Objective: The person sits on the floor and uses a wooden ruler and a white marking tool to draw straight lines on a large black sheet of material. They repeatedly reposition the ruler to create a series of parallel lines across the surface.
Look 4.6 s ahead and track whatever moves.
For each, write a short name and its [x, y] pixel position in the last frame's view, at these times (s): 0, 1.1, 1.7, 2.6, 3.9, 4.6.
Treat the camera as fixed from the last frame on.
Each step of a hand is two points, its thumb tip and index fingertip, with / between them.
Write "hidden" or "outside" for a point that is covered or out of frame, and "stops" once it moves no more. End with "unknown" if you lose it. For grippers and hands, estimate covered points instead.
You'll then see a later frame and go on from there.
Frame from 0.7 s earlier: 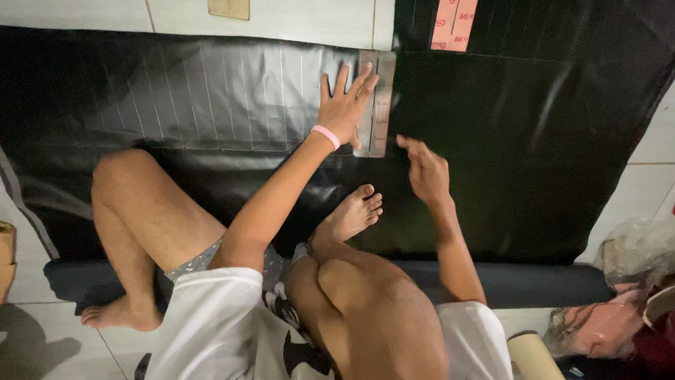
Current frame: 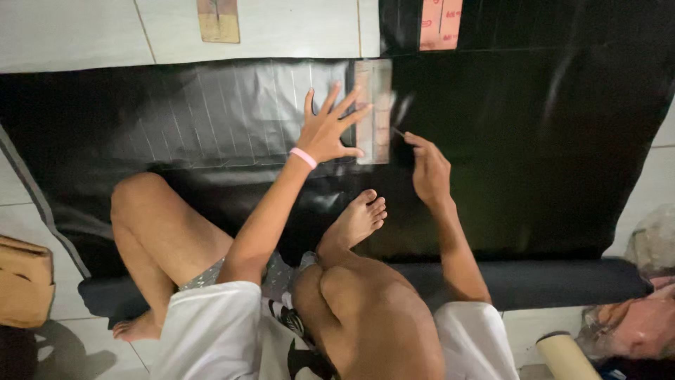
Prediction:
gray-brown slotted ruler: [372, 112] [404, 109] [405, 108] [405, 108] [440, 106] [442, 106]
thin marking tool: [401, 134] [448, 146] [474, 120] [403, 176] [447, 152] [458, 145]
left hand: [361, 160]/[371, 107] [387, 158]/[401, 105] [387, 155]/[405, 102] [386, 156]/[413, 103] [418, 156]/[437, 105] [418, 159]/[438, 106]
right hand: [419, 148]/[411, 142] [408, 163]/[419, 133] [474, 117]/[467, 116] [415, 185]/[406, 173] [466, 159]/[454, 151] [478, 151]/[466, 145]

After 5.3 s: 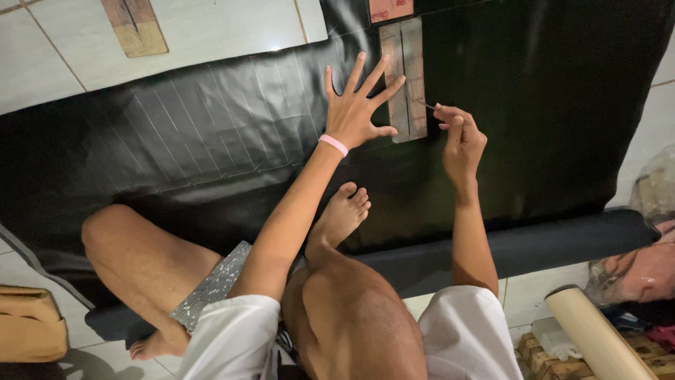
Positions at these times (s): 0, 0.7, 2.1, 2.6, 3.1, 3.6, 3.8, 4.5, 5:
gray-brown slotted ruler: [404, 80] [404, 80] [403, 81] [451, 74] [451, 74] [451, 74] [451, 74] [438, 53] [436, 92]
thin marking tool: [429, 107] [427, 59] [416, 143] hidden hidden hidden hidden hidden hidden
left hand: [394, 140]/[405, 81] [393, 135]/[411, 70] [389, 135]/[384, 61] [425, 113]/[425, 66] [344, 126]/[331, 104] [418, 187]/[411, 157] [458, 194]/[459, 170] [455, 159]/[454, 145] [417, 125]/[404, 90]
right hand: [457, 112]/[444, 107] [437, 77]/[430, 62] [426, 158]/[423, 154] [484, 186]/[495, 179] [475, 166]/[487, 159] [482, 163]/[499, 150] [480, 153]/[500, 133] [410, 105]/[463, 48] [496, 85]/[511, 62]

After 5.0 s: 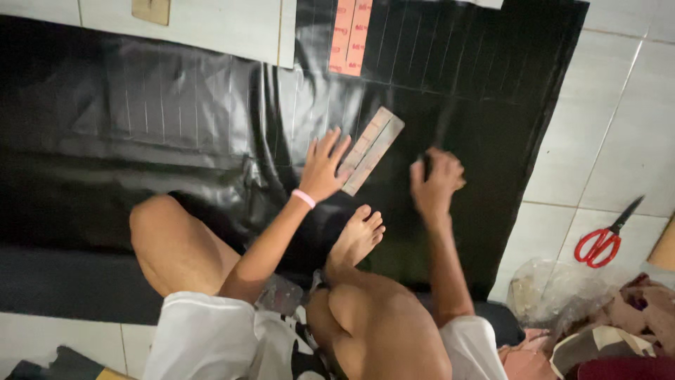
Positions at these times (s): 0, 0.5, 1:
gray-brown slotted ruler: [370, 151] [375, 137] [374, 131]
left hand: [350, 173]/[346, 140] [365, 161]/[353, 118] [352, 171]/[362, 113]
right hand: [418, 165]/[431, 152] [368, 187]/[389, 156] [371, 182]/[387, 151]

